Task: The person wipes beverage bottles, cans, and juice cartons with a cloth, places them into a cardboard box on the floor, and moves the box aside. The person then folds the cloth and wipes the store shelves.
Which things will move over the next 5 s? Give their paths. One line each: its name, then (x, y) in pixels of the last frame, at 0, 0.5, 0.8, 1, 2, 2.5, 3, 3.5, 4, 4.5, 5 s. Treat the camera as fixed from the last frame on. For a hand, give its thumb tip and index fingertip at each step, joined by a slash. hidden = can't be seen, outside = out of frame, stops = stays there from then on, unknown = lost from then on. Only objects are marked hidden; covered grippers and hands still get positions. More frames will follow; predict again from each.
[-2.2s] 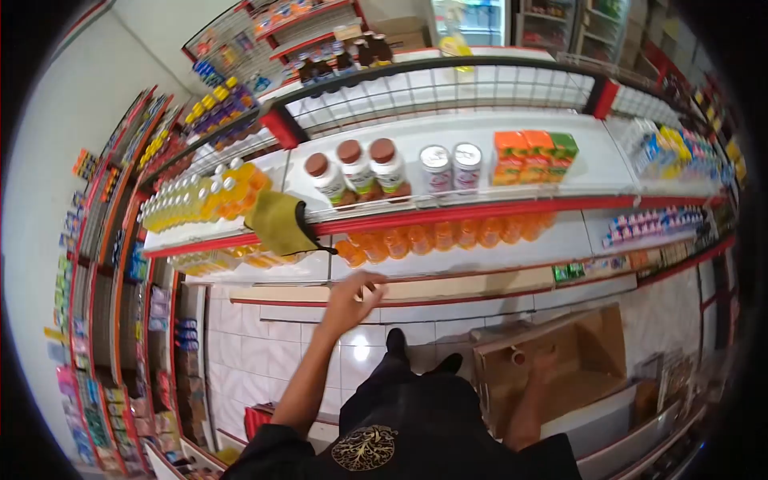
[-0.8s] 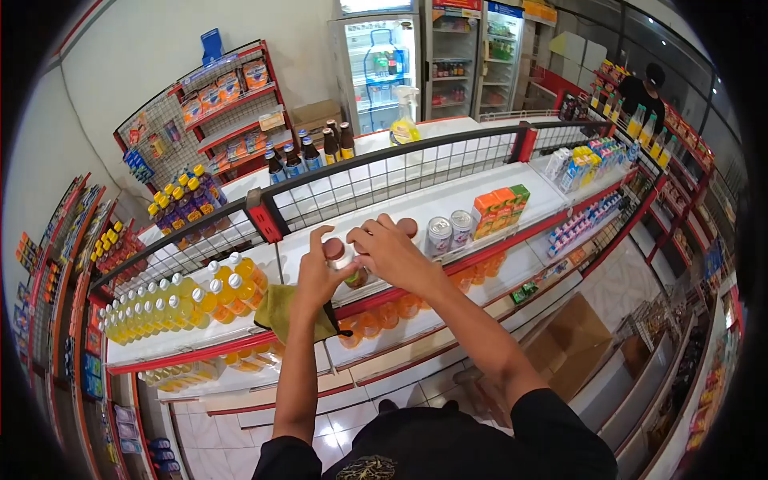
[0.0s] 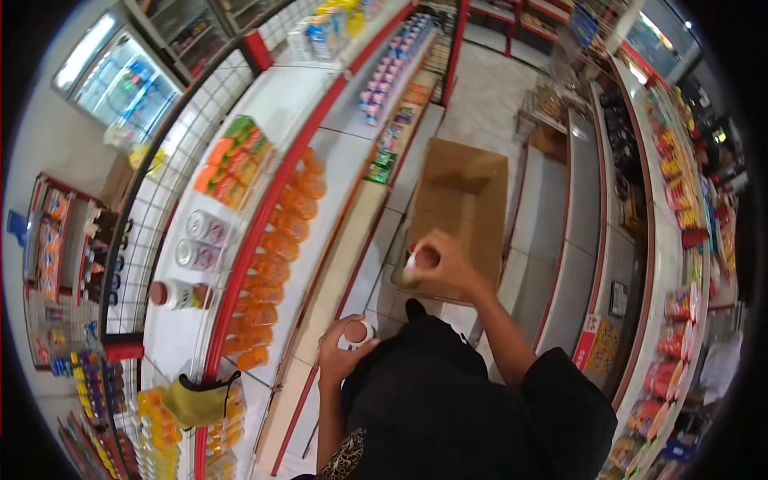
white bottle with brown cap: (356, 332) (397, 302) (389, 306) (394, 302) (456, 266) (457, 261) stops
white bottle with brown cap: (420, 264) (453, 252) (439, 259) stops
white bottle with brown cap: (179, 294) (179, 294) (179, 294) (179, 294) (179, 294) (179, 294) (179, 294) (179, 294) (175, 294) (237, 366) (368, 320)
left hand: (375, 339)/(359, 319) (410, 314)/(402, 290) (403, 315)/(386, 295) (407, 311)/(390, 292) (472, 281)/(468, 257) (427, 304)/(423, 293) (400, 315)/(394, 306) (236, 334)/(216, 338) (196, 301)/(169, 296) (253, 381)/(219, 351) (362, 345)/(348, 317)
right hand: (413, 270)/(420, 252) (452, 253)/(454, 244) (443, 262)/(440, 255) (444, 257)/(441, 252) (453, 251)/(444, 255) (454, 251)/(454, 256) (455, 250)/(449, 255) (460, 193)/(461, 188) (281, 252)/(274, 243) (246, 385)/(236, 355) (371, 320)/(378, 304)

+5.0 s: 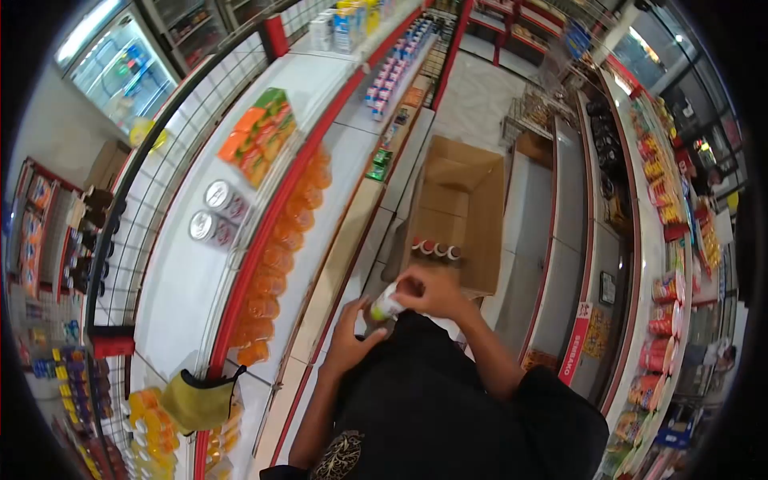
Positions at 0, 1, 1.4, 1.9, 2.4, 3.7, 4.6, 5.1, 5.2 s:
white bottle with brown cap: (391, 301) (462, 257) hidden hidden hidden (464, 251) stops
silver drink can: (212, 229) (212, 229) (212, 229) (212, 229) (212, 229) (381, 277) (370, 302) (444, 238) (451, 240)
silver drink can: (226, 200) (226, 200) (226, 200) (226, 200) (226, 200) (418, 219) (416, 228) (422, 228) (422, 228)
left hand: (383, 329)/(367, 301) (373, 338)/(364, 334) (363, 338)/(357, 338) (327, 328)/(319, 324) (210, 257)/(171, 248) (398, 284)/(381, 264) (390, 303)/(368, 292) (451, 244)/(442, 220) (457, 241)/(454, 218)
right hand: (397, 300)/(402, 285) (454, 256)/(456, 248) (456, 255)/(456, 244) (433, 216)/(435, 212) (231, 212)/(211, 182) (416, 232)/(417, 207) (419, 232)/(418, 224) (432, 220)/(423, 231) (445, 217)/(430, 224)

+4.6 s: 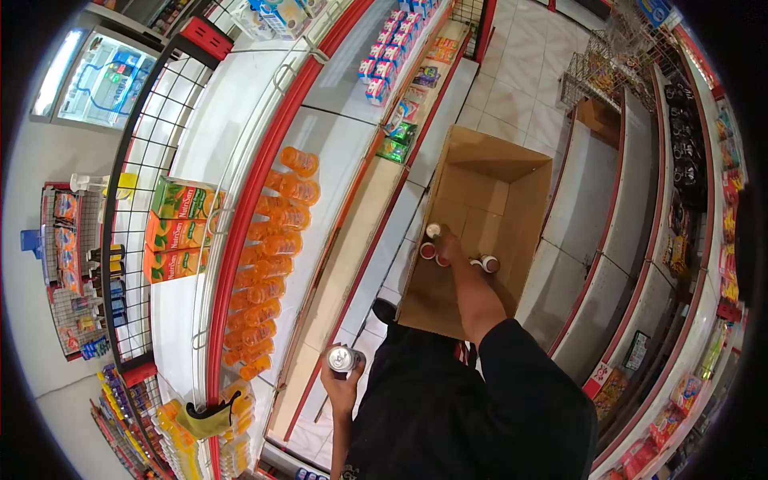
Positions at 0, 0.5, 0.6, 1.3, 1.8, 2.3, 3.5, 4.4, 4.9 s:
silver drink can: (341, 361) (429, 314) (451, 294) (453, 240) (451, 242) hidden hidden hidden (451, 239)
green juice carton: (186, 200) (186, 200) (186, 200) (186, 200) (186, 200) (186, 200) (186, 200) (151, 193) (469, 206)
left hand: (363, 364)/(341, 348) (436, 319)/(429, 289) (453, 305)/(453, 277) (420, 332)/(415, 310) (414, 321)/(407, 303) (405, 319)/(402, 305) (170, 246)/(152, 233) stops
right hand: (436, 239)/(437, 228) (437, 253)/(428, 260) (452, 254)/(433, 258) (452, 224)/(451, 232) (449, 232)/(451, 238) (463, 233)/(457, 235) (178, 253)/(150, 232) (158, 208)/(139, 183) (462, 221)/(474, 195)

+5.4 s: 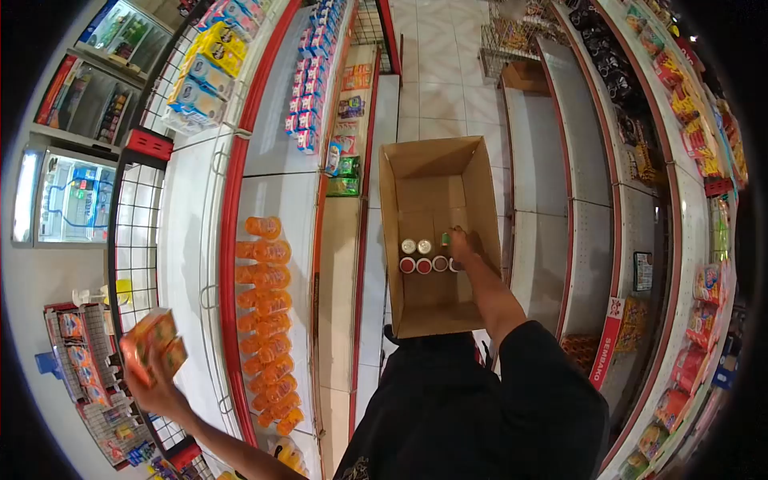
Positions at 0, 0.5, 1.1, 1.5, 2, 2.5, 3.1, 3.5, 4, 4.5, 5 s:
orange juice carton: (160, 334) (365, 314) (442, 238) (453, 238) stops
orange juice carton: (152, 358) (351, 330) (416, 301) (413, 307) (423, 284) (432, 233) (448, 229) (457, 227) (466, 226) (461, 220) (456, 215)
left hand: (151, 351)/(133, 353) (367, 330)/(345, 308) (424, 290)/(409, 276) (418, 305)/(405, 286) (435, 289)/(417, 271) (446, 273)/(428, 251) (421, 305)/(413, 291) (422, 308)/(414, 294) unknown
right hand: (453, 246)/(446, 233) (435, 239)/(437, 224) (441, 251)/(444, 237) (460, 241)/(454, 234) (431, 264)/(422, 253) (440, 234)/(438, 222) (460, 222)/(462, 218) (460, 228)/(461, 227) (452, 241)/(452, 241) (449, 231)/(448, 224) (461, 230)/(460, 227)

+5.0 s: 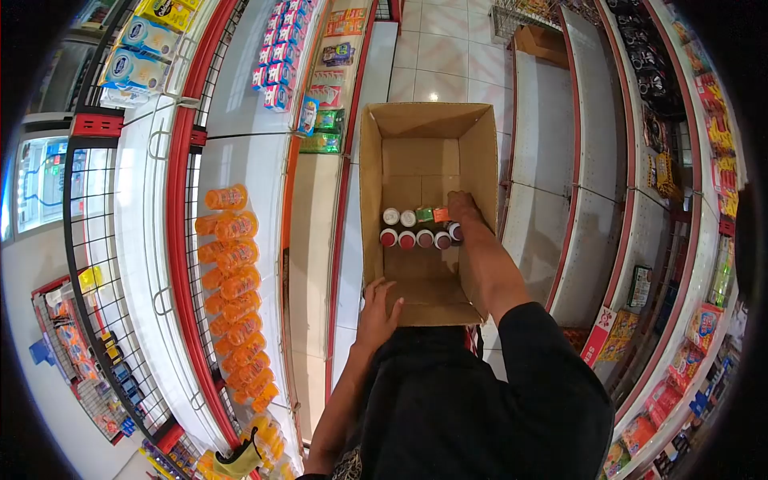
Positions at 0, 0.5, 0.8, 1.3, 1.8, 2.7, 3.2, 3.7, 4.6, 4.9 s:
orange juice carton: (448, 187) (442, 180) (448, 194) hidden hidden hidden (454, 217) stops
olive and gray cloth: (238, 461) (238, 461) (238, 461) (238, 461) (238, 461) (238, 461) (238, 461) (238, 461) (231, 462) (256, 468)
left hand: (400, 300)/(392, 283) (402, 301)/(394, 284) (400, 301)/(392, 284) (401, 300)/(393, 284) (403, 300)/(396, 282) (403, 301)/(395, 284) (377, 316)/(379, 311) (305, 399)/(309, 401) (253, 468)/(246, 471) outside
right hand: (452, 204)/(451, 199) (450, 181)/(446, 172) (449, 200)/(441, 194) (448, 215)/(448, 208) (436, 217)/(432, 210) (445, 227)/(442, 215) (428, 238)/(433, 220) (355, 297)/(359, 292) (235, 466)/(239, 463) (262, 475)/(264, 472)

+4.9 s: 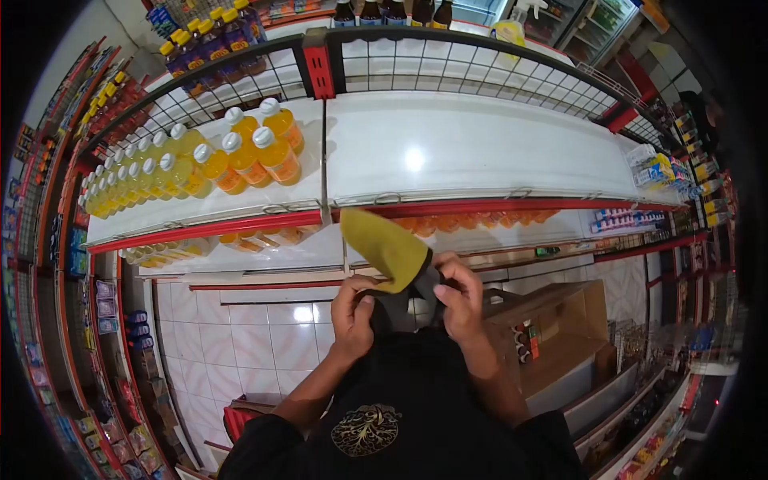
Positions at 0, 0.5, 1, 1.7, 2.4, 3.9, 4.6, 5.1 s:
olive and gray cloth: (394, 258) (415, 283) (419, 282) (439, 271) (441, 287) (459, 301) (395, 284) (435, 268)
left hand: (383, 295)/(379, 290) (342, 272)/(351, 279) (357, 275)/(360, 278) (374, 245)/(376, 254) (379, 266)/(376, 271) (393, 262)/(384, 250) (386, 265)/(389, 254) (388, 267)/(392, 255)
right hand: (432, 281)/(438, 284) (485, 290)/(491, 295) (486, 283)/(488, 279) (502, 280)/(502, 273) (508, 301)/(509, 296) (532, 308)/(541, 301) (420, 303)/(424, 290) (471, 274)/(473, 265)

